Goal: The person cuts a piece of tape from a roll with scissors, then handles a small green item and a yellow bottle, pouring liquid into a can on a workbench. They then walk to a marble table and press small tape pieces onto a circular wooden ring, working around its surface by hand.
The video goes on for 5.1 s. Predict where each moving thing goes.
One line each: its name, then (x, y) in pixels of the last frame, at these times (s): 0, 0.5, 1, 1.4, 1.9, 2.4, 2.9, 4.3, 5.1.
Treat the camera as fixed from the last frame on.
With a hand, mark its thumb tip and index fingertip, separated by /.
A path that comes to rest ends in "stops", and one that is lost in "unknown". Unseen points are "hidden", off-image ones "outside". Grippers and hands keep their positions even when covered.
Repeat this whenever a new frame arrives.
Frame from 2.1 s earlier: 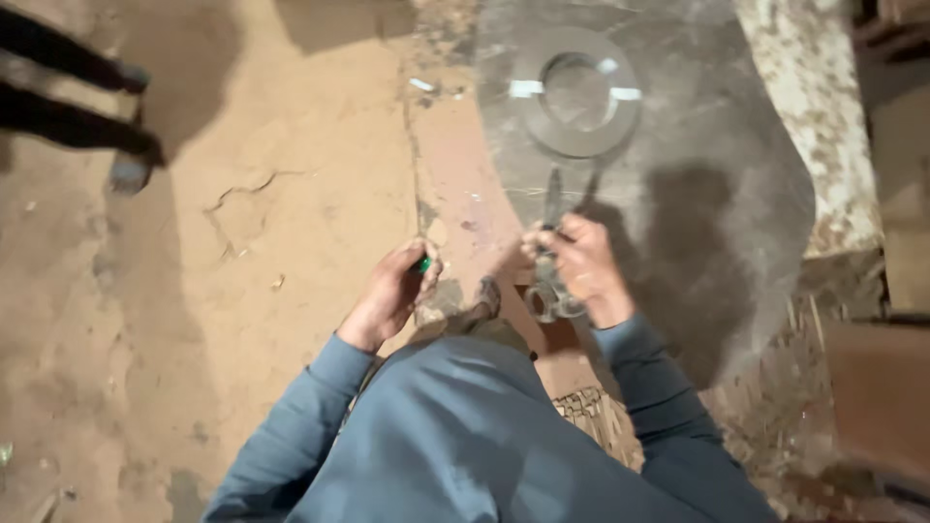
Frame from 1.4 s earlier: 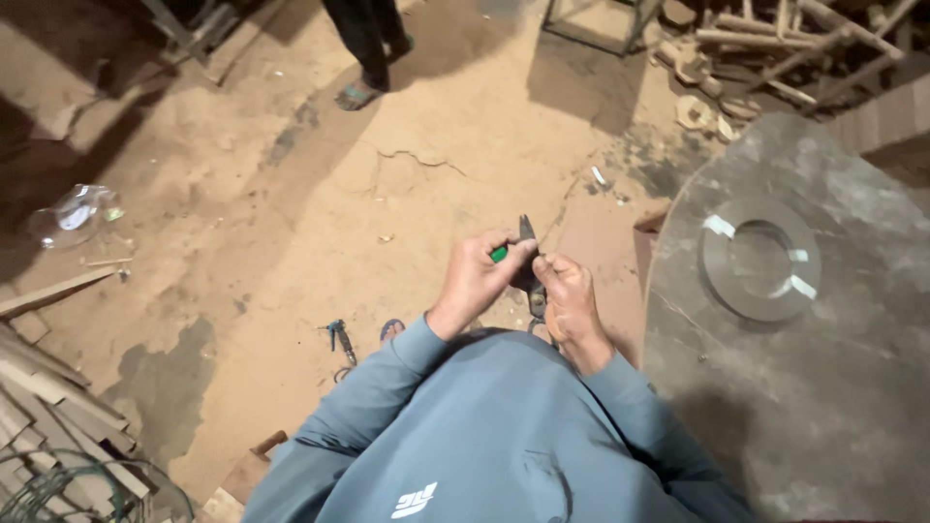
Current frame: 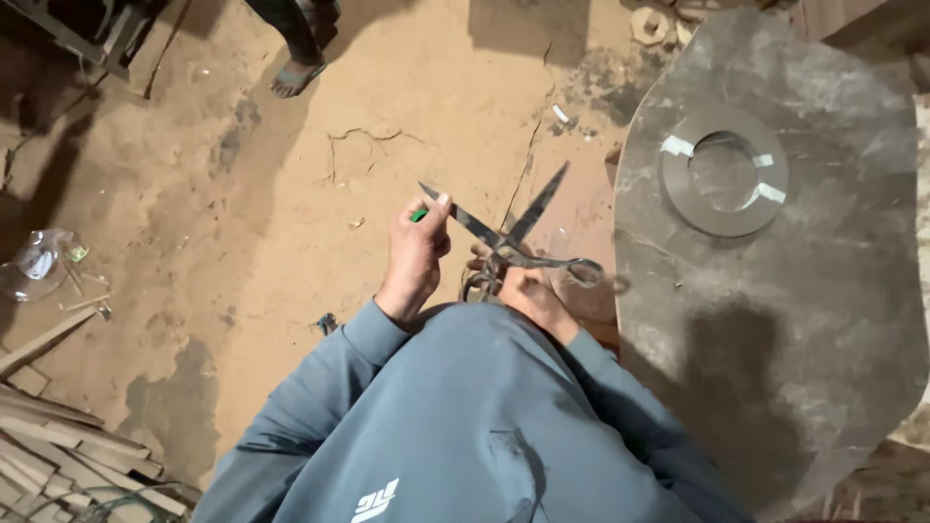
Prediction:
large metal scissors: (507, 248) (468, 226) (349, 273) (398, 306) (317, 283) (347, 204) (292, 313) (317, 283) (312, 318)
green bottle cap: (418, 215) (334, 193) (250, 209) (313, 234) (290, 210) (254, 202) (194, 189) hidden hidden
left hand: (445, 202)/(436, 224) (331, 165)/(342, 188) (234, 169)/(252, 203) (269, 190)/(315, 229) (267, 176)/(291, 208) (176, 77)/(215, 114) (141, 141)/(222, 187) (205, 107)/(211, 172) (191, 127)/(239, 194)
right hand: (515, 276)/(491, 246) (458, 221)/(447, 216) (318, 275)/(315, 263) (362, 284)/(356, 272) (323, 297)/(279, 252) (365, 175)/(335, 186) (296, 314)/(252, 279) (287, 292)/(261, 229) (304, 326)/(253, 279)

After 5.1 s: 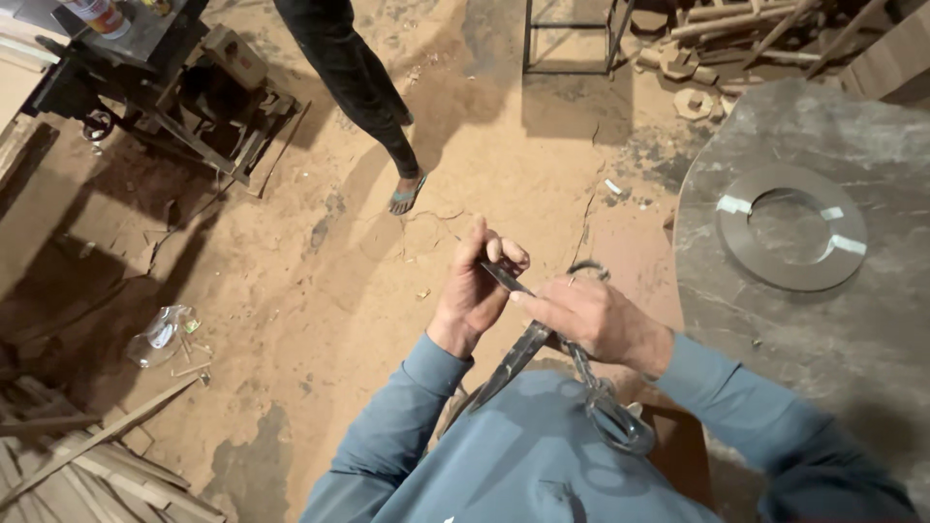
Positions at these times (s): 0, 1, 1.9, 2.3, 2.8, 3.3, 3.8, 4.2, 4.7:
large metal scissors: (549, 323) (558, 303) (574, 299) (610, 340) (609, 339) (607, 296) (604, 336) (615, 337) (617, 294)
left hand: (473, 218)/(492, 254) (457, 224)/(471, 258) (480, 252)/(500, 263) (492, 214)/(527, 236) (525, 229)/(536, 262) (522, 227)/(524, 263) (504, 222)/(553, 253) (516, 219)/(527, 265) (481, 189)/(513, 206)
right hand: (539, 330)/(520, 298) (562, 279)/(529, 276) (590, 275)/(560, 284) (584, 330)/(572, 301) (614, 337)/(583, 319) (622, 279)/(581, 277) (599, 344)/(575, 308) (608, 346)/(589, 306) (644, 276)/(602, 276)

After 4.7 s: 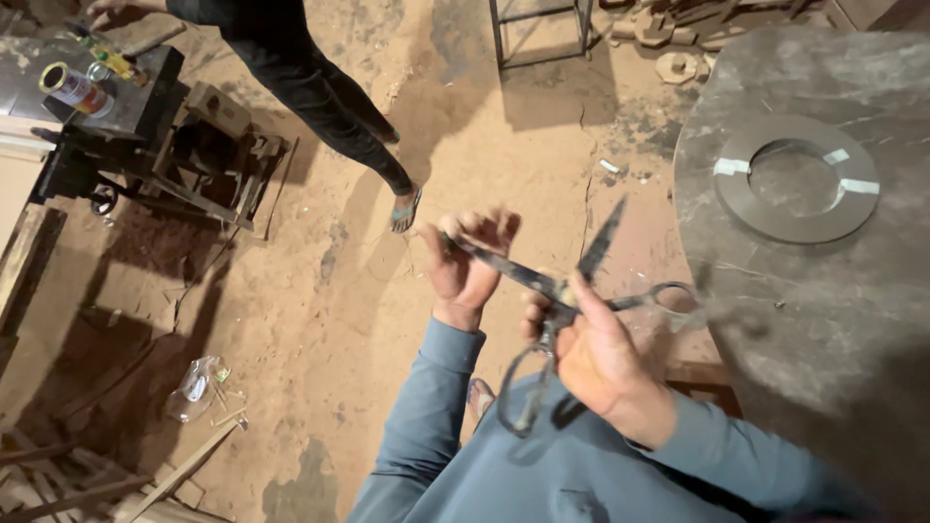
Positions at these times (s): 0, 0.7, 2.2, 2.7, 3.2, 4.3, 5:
large metal scissors: (562, 298) (847, 321) (827, 384) stops
green bottle cap: hidden (454, 232) (524, 331) (521, 311) (500, 322) (514, 337) (532, 348)
left hand: (416, 220)/(447, 232) (422, 195)/(471, 227) (529, 311)/(531, 319) (507, 281)/(532, 298) (487, 290)/(518, 283) (509, 335)/(531, 329) (528, 354)/(540, 352)
right hand: (583, 278)/(547, 283) (821, 311)/(854, 308) (770, 304)/(773, 292) (688, 279)/(686, 262) (515, 325)/(508, 313) (525, 345)/(515, 332) (534, 361)/(535, 344)

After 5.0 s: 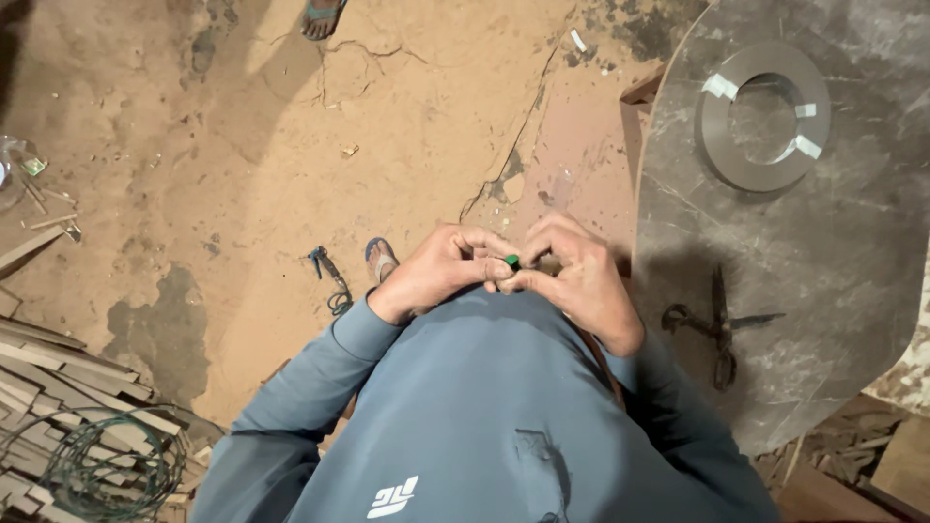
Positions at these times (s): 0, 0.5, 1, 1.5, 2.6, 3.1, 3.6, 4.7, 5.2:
green bottle cap: (511, 263) (513, 309) (535, 329) (537, 339) (541, 336) (529, 335) (524, 322) (526, 309) (524, 302)
small brass fitting: hidden hidden hidden hidden (544, 318) (530, 325) (524, 309) (532, 294) (532, 296)
left hand: (505, 268)/(516, 266) (505, 324)/(514, 310) (530, 359)/(527, 313) (531, 358)/(528, 334) (533, 352)/(531, 336) (523, 349)/(518, 324) (516, 332)/(504, 319) (512, 325)/(518, 305) (502, 317)/(514, 294)
right hand: (511, 279)/(519, 260) (518, 318)/(516, 304) (539, 338)/(558, 332) (538, 338)/(550, 326) (530, 324)/(548, 317) (520, 316)/(538, 318) (523, 306)/(530, 303) (529, 305)/(532, 291) (533, 301)/(531, 288)

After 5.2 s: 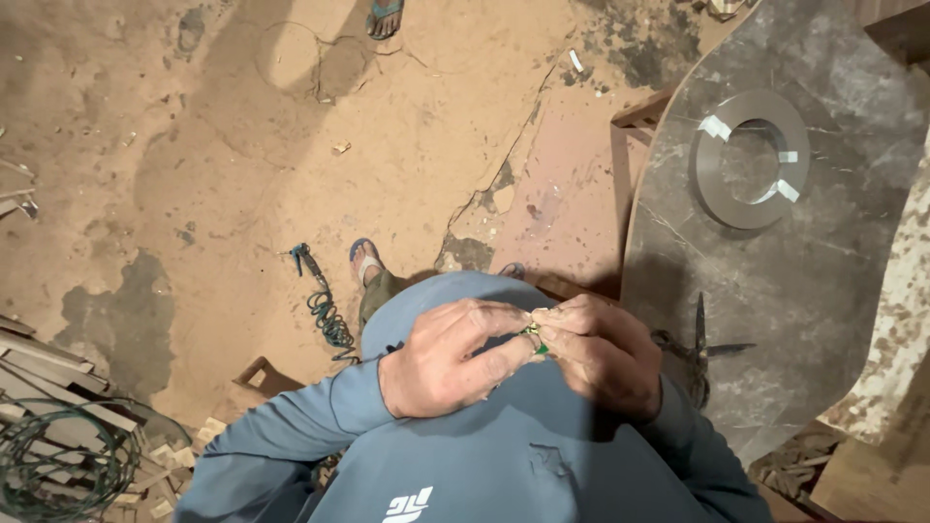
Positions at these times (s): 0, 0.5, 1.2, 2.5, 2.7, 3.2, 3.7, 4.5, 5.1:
green bottle cap: (538, 344) (530, 334) (504, 295) (483, 257) (479, 253) (455, 259) (446, 260) (449, 239) (448, 250)
small brass fitting: (533, 328) (522, 316) hidden (483, 256) (479, 252) (455, 258) hidden hidden hidden
left hand: (514, 359)/(530, 338) (521, 341)/(526, 324) (492, 301)/(489, 285) (449, 262)/(469, 255) (438, 267)/(473, 256) (434, 266)/(458, 250) (437, 254)/(452, 252) (442, 258)/(419, 254) (437, 231)/(452, 234)
right hand: (544, 341)/(546, 331) (539, 325)/(537, 314) (517, 314)/(505, 282) (494, 266)/(485, 239) (489, 260)/(479, 235) (463, 267)/(449, 239) (449, 280)/(439, 245) (467, 224)/(461, 237) (447, 269)/(445, 241)

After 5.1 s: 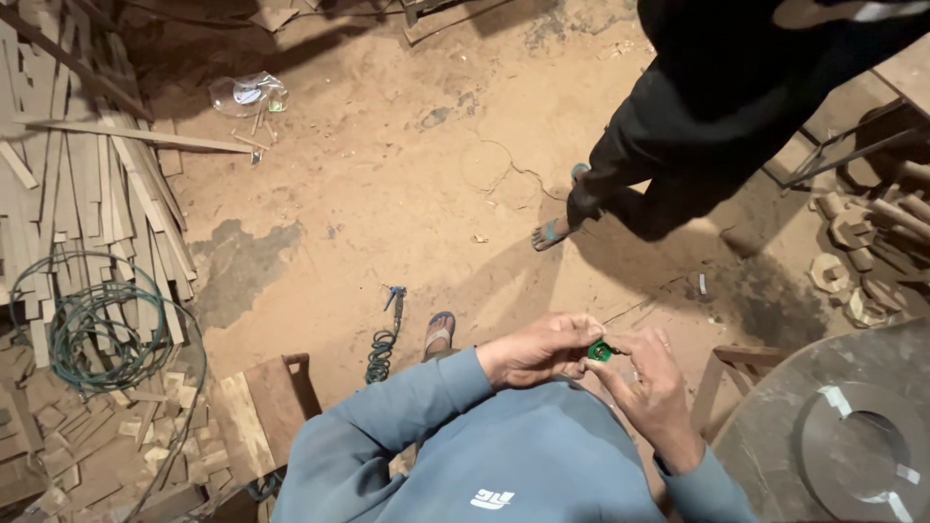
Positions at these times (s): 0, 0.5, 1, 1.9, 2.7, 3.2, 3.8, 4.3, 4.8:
large metal scissors: outside outside outside outside (717, 464) (688, 439) (693, 422) (672, 441) (691, 453)
green bottle cap: (599, 350) (590, 348) (659, 389) (722, 456) (649, 367) (621, 359) (633, 358) (646, 356) (686, 379)
small brass fitting: hidden hidden (659, 389) (722, 456) (649, 367) (621, 359) (628, 354) (636, 349) (681, 372)
left hand: (595, 331)/(602, 342) (582, 334)/(589, 353) (680, 376)/(645, 396) (737, 437)/(708, 467) (660, 346)/(631, 381) (633, 340)/(607, 371) (621, 334)/(600, 355) (660, 366)/(644, 365) (724, 410)/(713, 437)
right hand: (593, 364)/(607, 340) (621, 391)/(631, 366) outside outside (685, 462)/(702, 438) (664, 443)/(682, 424) (667, 434)/(675, 392) (657, 437)/(615, 410) (687, 464)/(653, 425)

